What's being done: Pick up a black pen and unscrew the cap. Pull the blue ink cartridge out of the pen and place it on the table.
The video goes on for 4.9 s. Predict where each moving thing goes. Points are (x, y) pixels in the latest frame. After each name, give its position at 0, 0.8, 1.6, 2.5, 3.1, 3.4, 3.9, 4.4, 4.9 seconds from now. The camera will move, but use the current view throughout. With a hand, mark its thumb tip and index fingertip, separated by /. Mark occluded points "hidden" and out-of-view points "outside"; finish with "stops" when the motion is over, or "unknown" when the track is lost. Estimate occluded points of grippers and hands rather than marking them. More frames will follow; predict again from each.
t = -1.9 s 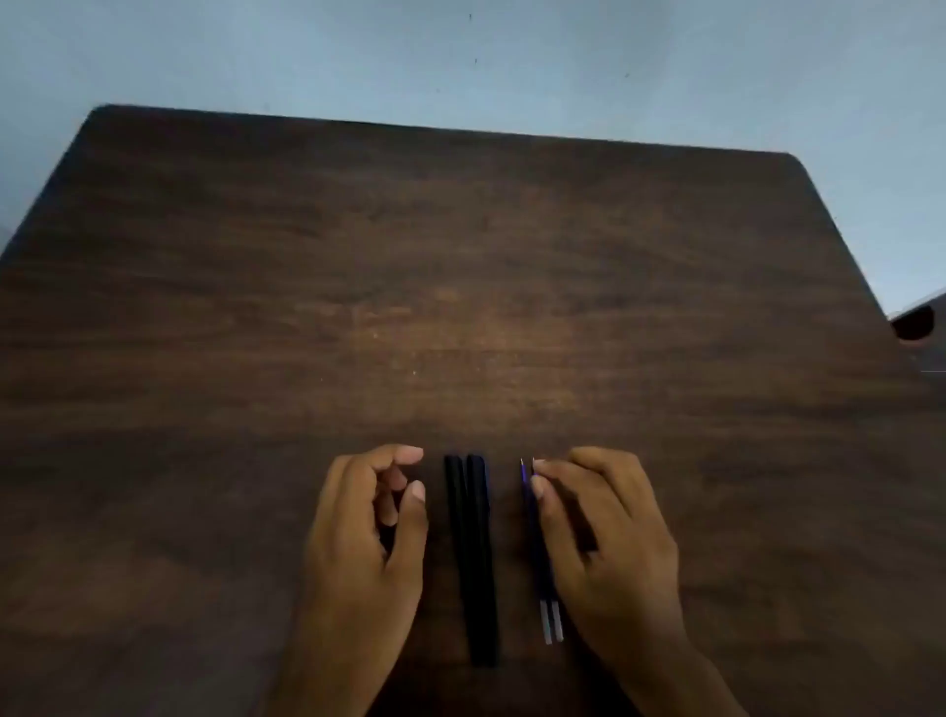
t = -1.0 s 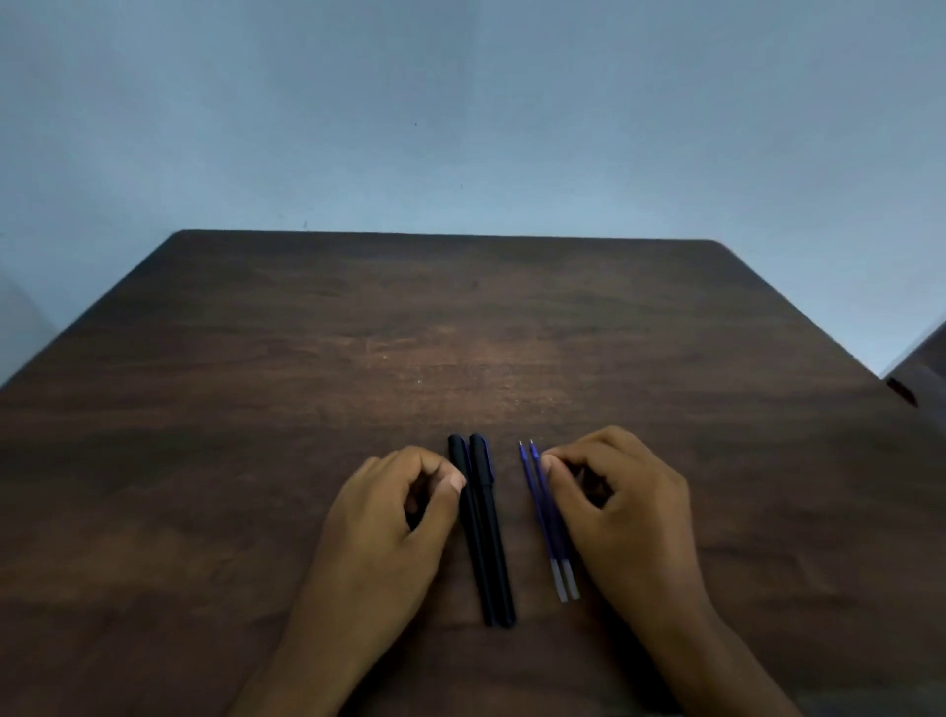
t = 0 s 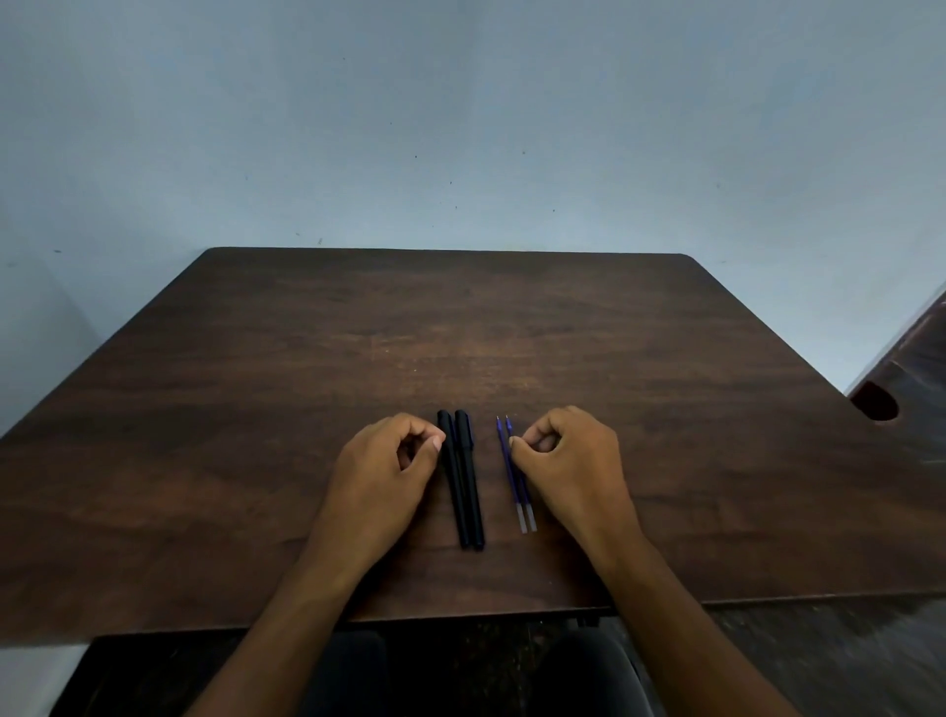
black pen barrel: (473, 500) (473, 500) (512, 489) (526, 441) (542, 436) (531, 449) (531, 458) (502, 477) (491, 460)
black pen cap with blue clip: (463, 430) (463, 430) (465, 399) (446, 401) (396, 426) (395, 416) (392, 428) hidden hidden
black and blue pen tip section: hidden hidden hidden hidden (486, 404) (473, 414) (474, 420) (452, 419) (439, 416)
left hand: (435, 435)/(444, 437) (455, 449)/(445, 437) (439, 430)/(443, 423) (453, 391)/(465, 405) (412, 419)/(400, 425) (425, 419)/(402, 403) (414, 413)/(385, 390) (444, 414)/(463, 399) (449, 398)/(428, 433)
right hand: (514, 438)/(526, 450) (491, 429)/(504, 458) (481, 443)/(507, 470) (482, 421)/(477, 454) (508, 422)/(520, 445) (496, 434)/(492, 463) (493, 437)/(504, 492) (476, 442)/(455, 466) (462, 442)/(466, 493)

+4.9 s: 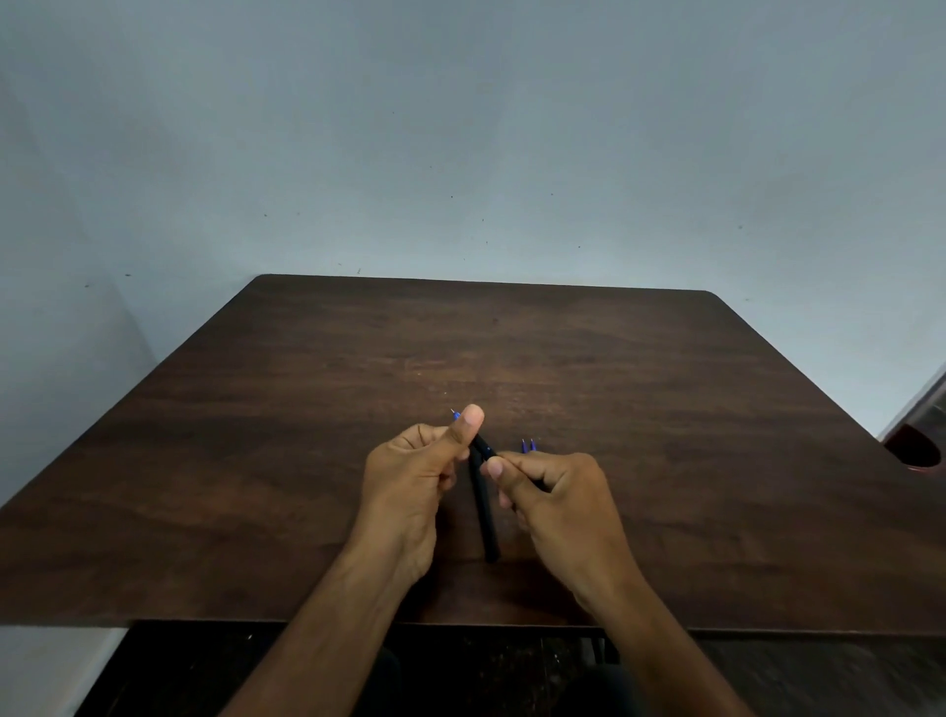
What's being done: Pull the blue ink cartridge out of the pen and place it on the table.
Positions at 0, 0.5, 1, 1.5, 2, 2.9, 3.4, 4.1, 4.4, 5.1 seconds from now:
black pen barrel: (517, 476) (519, 478) (519, 482) (521, 480) (518, 481) (513, 486) (522, 501) (522, 504) (522, 506) (511, 504)
black and blue pen tip section: (471, 432) (471, 430) (471, 430) (471, 427) (465, 430) (455, 426) (412, 401) (436, 481) (438, 487) (436, 493)
left hand: (481, 415)/(460, 448) (484, 418)/(482, 430) (481, 428)/(489, 420) (472, 429)/(490, 413) (484, 416)/(470, 435) (468, 411)/(456, 427) (417, 388)/(419, 398) (451, 484)/(440, 479) (452, 492)/(439, 475) (476, 445)/(478, 436)
right hand: (491, 457)/(494, 505) (489, 453)/(489, 496) (495, 454)/(483, 484) (494, 453)/(482, 476) (487, 454)/(478, 491) (487, 460)/(479, 443) (493, 465)/(485, 455) (496, 467)/(488, 454) (495, 468)/(486, 456) (483, 461)/(476, 451)

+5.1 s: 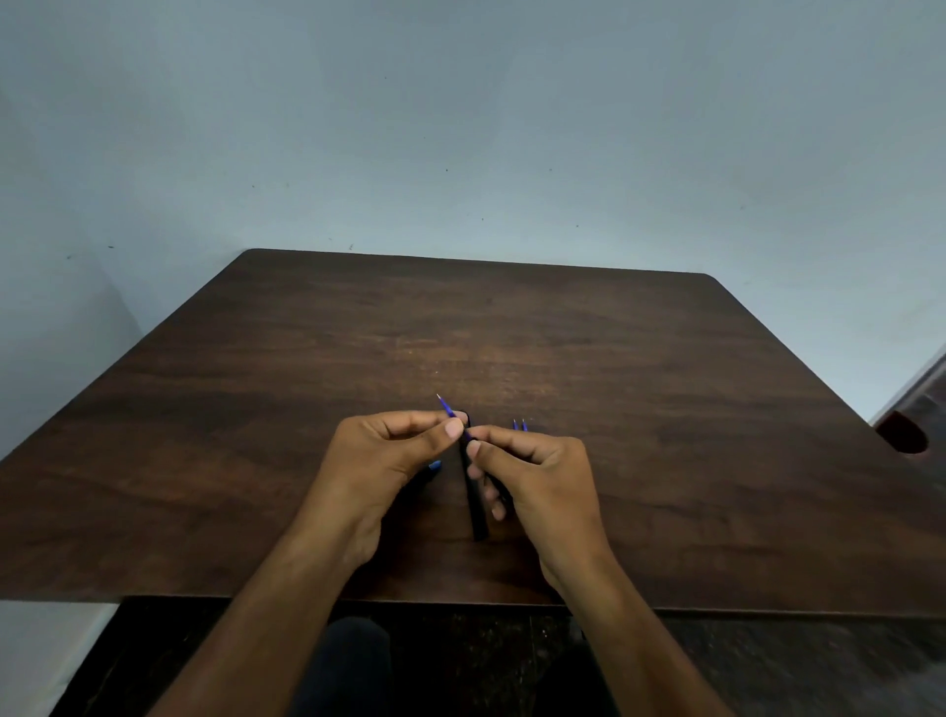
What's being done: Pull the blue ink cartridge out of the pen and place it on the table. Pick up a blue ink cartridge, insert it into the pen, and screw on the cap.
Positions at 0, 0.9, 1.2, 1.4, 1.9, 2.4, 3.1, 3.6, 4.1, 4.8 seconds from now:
black pen barrel: (498, 485) (488, 487) (477, 486) (476, 487) (475, 487) (475, 483) (429, 450) (432, 440) (445, 447) (440, 449)
blue ink cartridge: (451, 415) (348, 423) (293, 461) (281, 471) (288, 425) (290, 424) (275, 470) stops
blue ink cartridge: (525, 426) (525, 426) (525, 426) (525, 426) (525, 426) (525, 426) (525, 426) (525, 426) (525, 426) (539, 474)
left hand: (463, 425)/(466, 415) (347, 374)/(351, 385) (314, 407)/(309, 421) (308, 418)/(303, 432) (308, 423)/(293, 438) (313, 428)/(293, 438) (434, 424)/(434, 410) (435, 446)/(430, 424) (450, 455)/(452, 434) (445, 459)/(445, 437)
right hand: (471, 441)/(464, 431) (460, 442)/(451, 439) (450, 446)/(439, 445) (448, 442)/(436, 441) (447, 442)/(435, 442) (448, 439)/(436, 439) (453, 412)/(455, 409) (456, 423)/(458, 422) (547, 441)/(558, 468) (514, 449)/(544, 450)

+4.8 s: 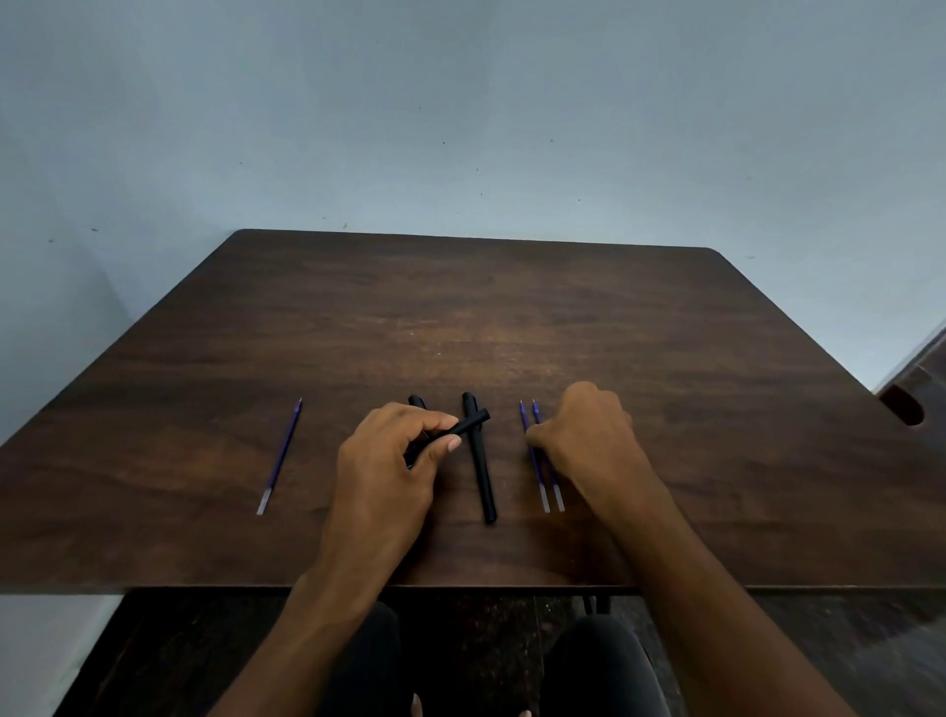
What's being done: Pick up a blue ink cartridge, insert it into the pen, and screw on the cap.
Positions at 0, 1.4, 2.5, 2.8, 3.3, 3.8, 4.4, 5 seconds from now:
black pen barrel: (448, 432) (445, 435) (434, 433) (427, 432) (398, 417) (406, 421) (410, 422) (420, 426)
black and blue pen tip section: (432, 457) (432, 457) (432, 457) (432, 457) (432, 457) (428, 459) (542, 401) (529, 408)
blue ink cartridge: (548, 455) (526, 386) (483, 406) (475, 408) (444, 385) (455, 398) (462, 402) (474, 412)
left hand: (454, 442)/(453, 420) (453, 443)/(452, 422) (437, 441)/(438, 421) (431, 441)/(432, 420) (396, 427)/(408, 402) (399, 432)/(417, 401) (405, 433)/(424, 406) (412, 439)/(433, 410)
right hand: (522, 430)/(554, 430) (531, 379)/(524, 392) (497, 392)/(496, 403) (489, 392)/(493, 407) (464, 415)/(466, 407) (420, 467)/(397, 448) (530, 409)/(515, 382) (509, 407)/(496, 400)

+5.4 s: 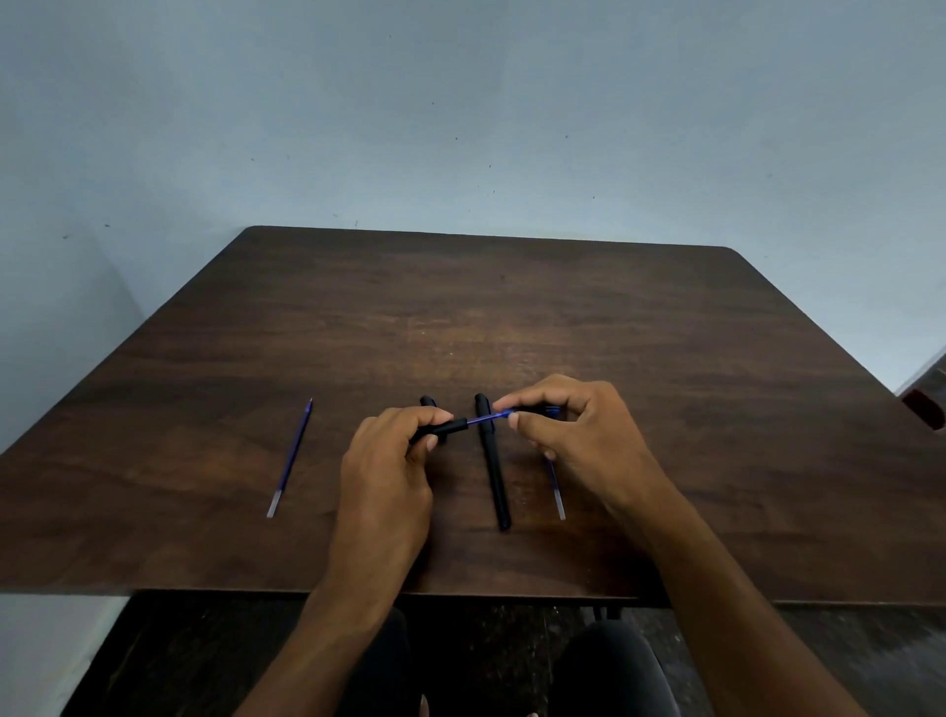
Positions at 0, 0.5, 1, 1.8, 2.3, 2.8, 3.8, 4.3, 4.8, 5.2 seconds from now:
black and blue pen tip section: (534, 411) (532, 412) (501, 427) (491, 417) (488, 422) stops
right hand: (513, 417)/(499, 403) (509, 419)/(493, 400) (484, 440)/(481, 414) (499, 425)/(498, 390) (499, 409)/(500, 411) (503, 412)/(508, 422) (495, 427)/(497, 409) (496, 412)/(497, 404) (498, 418)/(499, 420) (503, 407)/(503, 429)

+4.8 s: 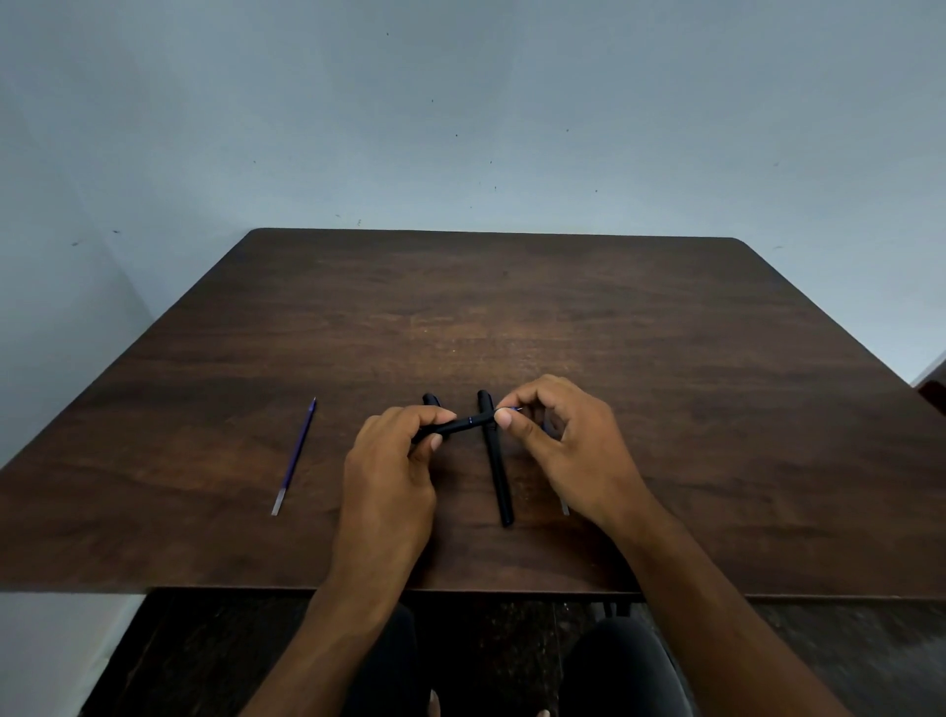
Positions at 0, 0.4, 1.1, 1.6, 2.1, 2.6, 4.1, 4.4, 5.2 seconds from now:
black pen barrel: (439, 427) (441, 430) (408, 416) (400, 413) (401, 414) (418, 416) (423, 426) stops
black pen cap with blue clip: (432, 401) (432, 401) (432, 401) (431, 415) (446, 408) (515, 373) (480, 385) (472, 396) (465, 381)
black and blue pen tip section: (489, 417) (489, 419) (455, 385) (441, 376) (442, 377) (462, 389) hidden hidden hidden
left hand: (431, 441)/(452, 415) (431, 441)/(451, 413) (405, 425)/(422, 398) (402, 420)/(418, 398) (404, 421)/(418, 396) (415, 425)/(430, 401) (435, 425)/(444, 403) (423, 427)/(431, 404) (431, 420)/(434, 401)
right hand: (499, 413)/(500, 415) (504, 402)/(504, 425) (500, 406)/(508, 405) (429, 411)/(449, 416) (449, 409)/(458, 416) (515, 379)/(517, 379) (471, 387)/(466, 396) (461, 398)/(454, 412) (445, 403)/(443, 404)

